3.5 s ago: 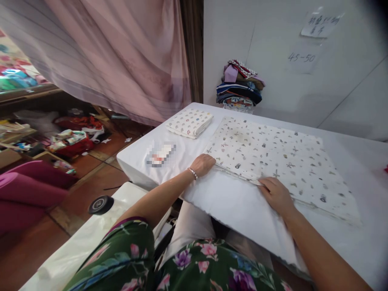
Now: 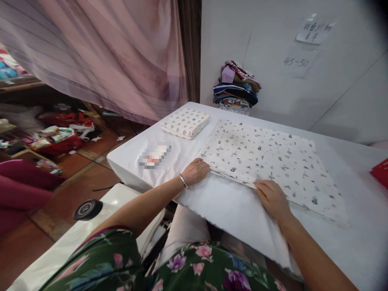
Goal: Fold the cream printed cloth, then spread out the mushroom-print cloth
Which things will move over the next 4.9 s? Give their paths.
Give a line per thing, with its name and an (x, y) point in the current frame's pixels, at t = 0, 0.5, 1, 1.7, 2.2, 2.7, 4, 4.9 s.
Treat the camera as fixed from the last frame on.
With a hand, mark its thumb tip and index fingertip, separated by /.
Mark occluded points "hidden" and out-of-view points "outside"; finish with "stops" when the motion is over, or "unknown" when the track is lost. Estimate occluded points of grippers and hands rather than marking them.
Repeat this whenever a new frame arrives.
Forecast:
cream cloth with small printed motifs: (264, 162) (264, 160) (264, 158) (262, 158) (260, 154) (252, 149) (249, 151) (248, 152)
left hand: (207, 171)/(209, 172) (208, 172)/(210, 172) (208, 172)/(212, 173) (208, 171)/(211, 173) (204, 170)/(211, 171) (241, 180)/(249, 180) stops
right hand: (257, 189)/(254, 187) (256, 190)/(252, 187) (257, 191)/(252, 189) (255, 193)/(248, 188) (253, 187)/(246, 185) (250, 184)/(248, 181) (336, 206)/(345, 217) (342, 207)/(338, 209)

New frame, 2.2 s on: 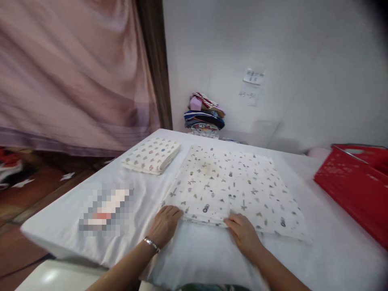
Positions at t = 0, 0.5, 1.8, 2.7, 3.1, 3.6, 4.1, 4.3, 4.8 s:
cream cloth with small printed motifs: (232, 185) (224, 181) (222, 181) (221, 182) (224, 183) (227, 184) (231, 186) stops
left hand: (175, 217)/(184, 216) (217, 220)/(225, 217) (220, 220)/(223, 217) (220, 220)/(224, 218) (220, 222)/(224, 220) (222, 226)/(224, 226) (218, 226)/(222, 227) (217, 227)/(221, 226) (201, 221)/(205, 221)
right hand: (231, 226)/(224, 224) (228, 222)/(225, 217) (304, 225)/(312, 235) (308, 226)/(305, 228) (311, 232)/(314, 230) (315, 241)/(316, 237) (311, 234)/(304, 222) (274, 228)/(270, 213) (265, 229)/(261, 214)

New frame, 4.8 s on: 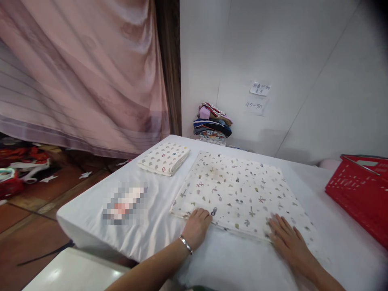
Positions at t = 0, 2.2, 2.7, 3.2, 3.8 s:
left hand: (208, 221)/(212, 222) (178, 203)/(174, 199) (178, 202)/(174, 197) (178, 202)/(174, 196) (180, 199)/(174, 196)
right hand: (272, 236)/(268, 220) (305, 237)/(310, 229) (308, 243)/(312, 234) (304, 243)/(305, 231) (289, 249)/(285, 234)

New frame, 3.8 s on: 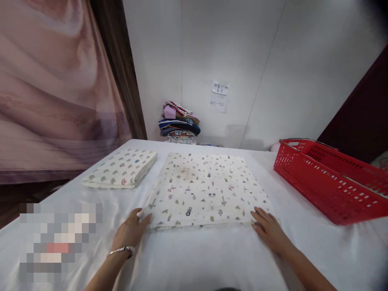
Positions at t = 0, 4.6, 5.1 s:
cream cloth with small printed motifs: (206, 188) (237, 187) (237, 186)
left hand: (148, 213)/(141, 211) (247, 154)/(244, 154) (211, 171)/(208, 168)
right hand: (255, 226)/(251, 214) (274, 215)/(269, 217) (277, 215)/(276, 223)

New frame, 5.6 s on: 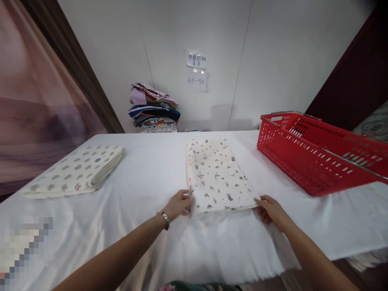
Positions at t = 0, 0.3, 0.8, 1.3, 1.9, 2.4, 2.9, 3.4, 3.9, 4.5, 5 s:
cream cloth with small printed motifs: (215, 174) (213, 174) (193, 190) (155, 200) (159, 202) (176, 173) (175, 166) stops
left hand: (194, 198)/(189, 193) (201, 203)/(191, 191) (150, 194)/(151, 182) (109, 192)/(98, 190) (110, 190)/(102, 190) (138, 156)/(130, 154) (138, 182)/(139, 176) (134, 195)/(138, 187) (136, 194)/(137, 186) (143, 191)/(144, 182) (128, 187)/(138, 180)
right hand: (254, 198)/(256, 202) (251, 196)/(257, 203) (207, 236)/(213, 226) (221, 182)/(220, 180) (193, 158)/(199, 154) (205, 145)/(210, 143) (221, 169)/(220, 165) (225, 174)/(220, 171) (222, 164)/(218, 162) (223, 161)/(218, 159) (224, 164)/(221, 163)

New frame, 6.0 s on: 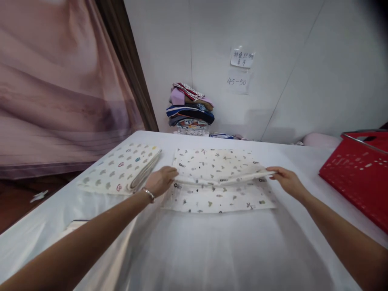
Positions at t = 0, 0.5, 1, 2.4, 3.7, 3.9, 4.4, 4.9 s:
left hand: (172, 176)/(179, 173) (168, 200)/(175, 194) (170, 207)/(175, 194) (201, 196)/(200, 198) (210, 210)/(213, 210) (209, 210)/(215, 210) (212, 212)/(212, 213) (211, 215)/(211, 215)
right hand: (274, 174)/(267, 169) (281, 200)/(272, 196) (283, 204)/(276, 195) (242, 214)/(237, 212) (244, 221)/(237, 220) (242, 221)/(235, 220) (242, 220)/(236, 217) (233, 221)/(227, 212)

